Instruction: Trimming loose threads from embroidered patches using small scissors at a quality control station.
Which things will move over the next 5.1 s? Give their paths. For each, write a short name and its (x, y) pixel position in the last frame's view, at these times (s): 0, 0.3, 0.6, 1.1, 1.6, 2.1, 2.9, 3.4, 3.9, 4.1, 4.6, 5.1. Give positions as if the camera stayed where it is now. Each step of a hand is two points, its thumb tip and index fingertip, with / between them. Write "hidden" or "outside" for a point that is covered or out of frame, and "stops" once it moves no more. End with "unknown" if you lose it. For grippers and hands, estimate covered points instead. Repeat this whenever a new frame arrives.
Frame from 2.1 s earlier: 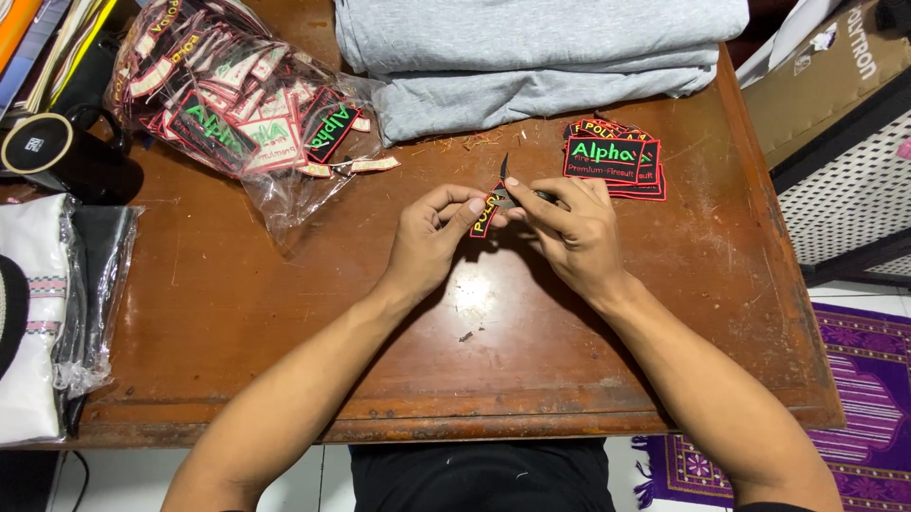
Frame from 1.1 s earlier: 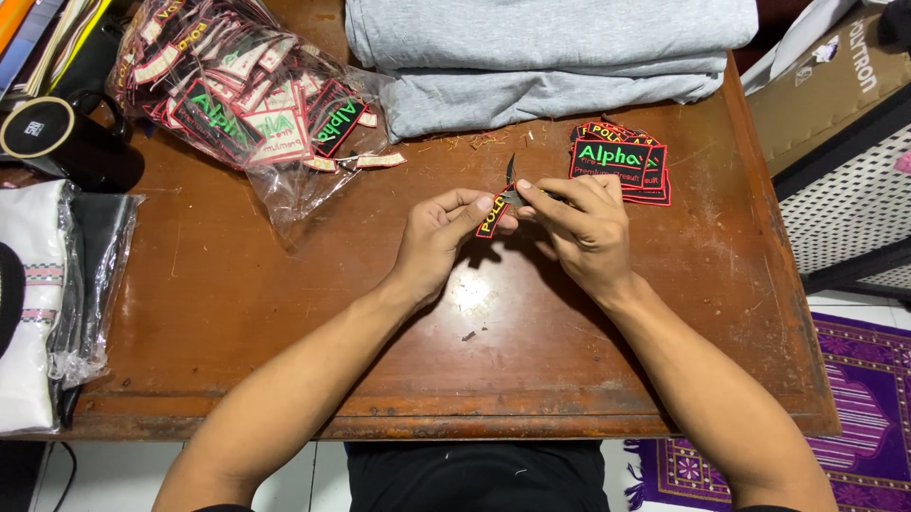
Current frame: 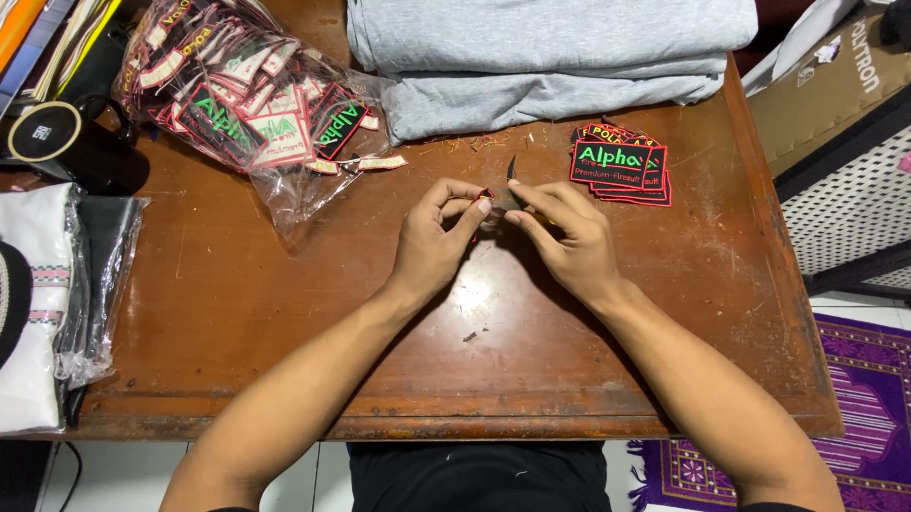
curved black POLDA patch with red border: (483, 208) (484, 216) (489, 223) (495, 224) (492, 225) (489, 220) (488, 213) (490, 216) (487, 216) stops
left hand: (489, 205)/(490, 193) (492, 208)/(492, 197) (494, 214)/(493, 202) (500, 212)/(500, 211) (496, 211)/(494, 209) (496, 208)/(499, 201) (488, 204)/(486, 191) (493, 205)/(490, 188) (484, 204)/(481, 178) (478, 201)/(480, 174) (478, 202)/(475, 180) (475, 200)/(479, 182)

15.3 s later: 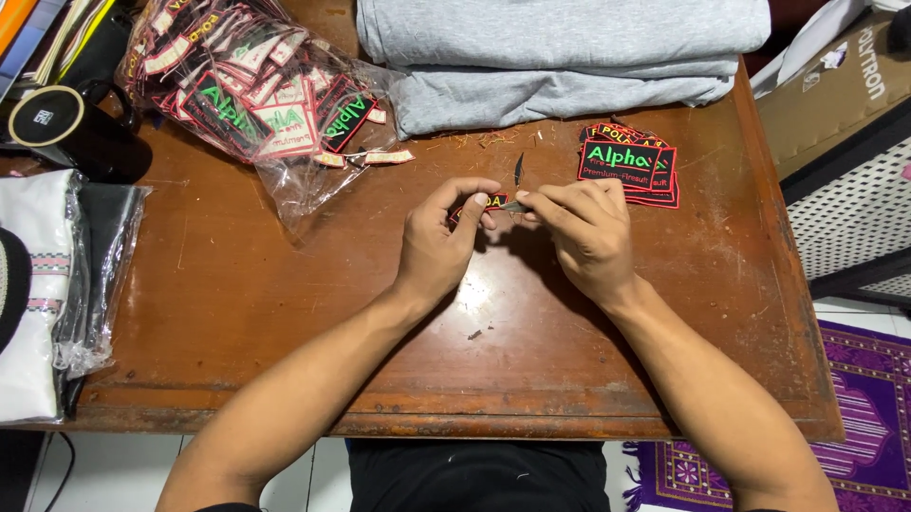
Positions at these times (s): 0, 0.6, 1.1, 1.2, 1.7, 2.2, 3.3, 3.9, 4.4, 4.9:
curved black POLDA patch with red border: (478, 205) (505, 225) (507, 220) (506, 220) (509, 221) (504, 208) (510, 221) stops
left hand: (484, 196)/(501, 189) (515, 218)/(518, 185) (513, 214)/(511, 186) (507, 212)/(505, 193) (503, 203)/(509, 196) (488, 192)/(497, 191) (495, 195)/(503, 205) stops

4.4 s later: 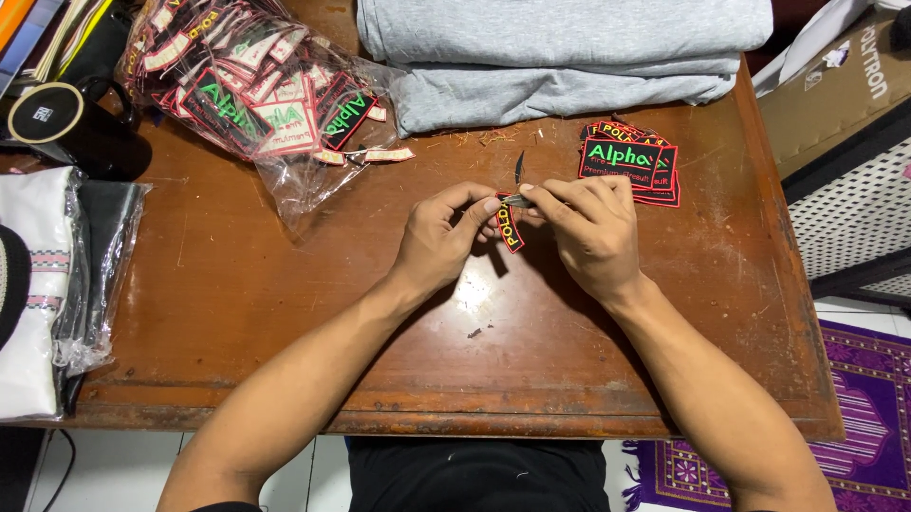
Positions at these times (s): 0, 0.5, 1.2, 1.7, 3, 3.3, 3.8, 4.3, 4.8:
left hand: (496, 197)/(502, 207) (496, 198)/(503, 207) (494, 195)/(500, 202) (493, 196)/(502, 208) (494, 199)/(503, 209) (493, 199)/(503, 209) (494, 196)/(501, 208) (492, 196)/(501, 214) (514, 220)/(508, 203)

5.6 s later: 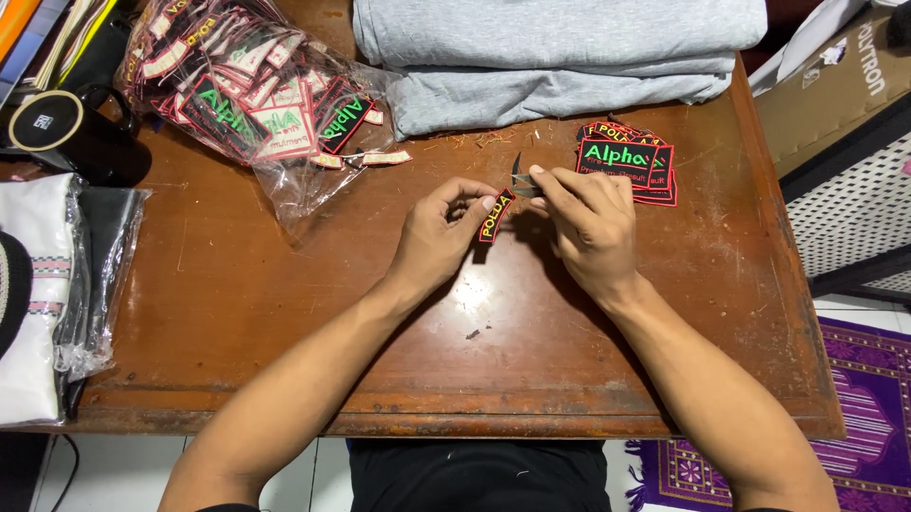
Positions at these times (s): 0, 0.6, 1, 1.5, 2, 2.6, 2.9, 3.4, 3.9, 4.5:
small metal thread snips: (530, 186) (509, 208) (523, 191) (523, 190) (520, 191) (523, 190) (523, 190) (523, 190) (523, 189) (515, 194)
left hand: (494, 198)/(498, 190) (482, 186)/(484, 175) stops
right hand: (533, 197)/(532, 171) (514, 217)/(507, 196) (528, 204)/(525, 179) (526, 204)/(522, 178) (526, 204)/(521, 174) (524, 204)/(522, 177) (524, 206)/(523, 178) (524, 207)/(524, 176) (524, 205)/(524, 178) (522, 206)/(514, 181)

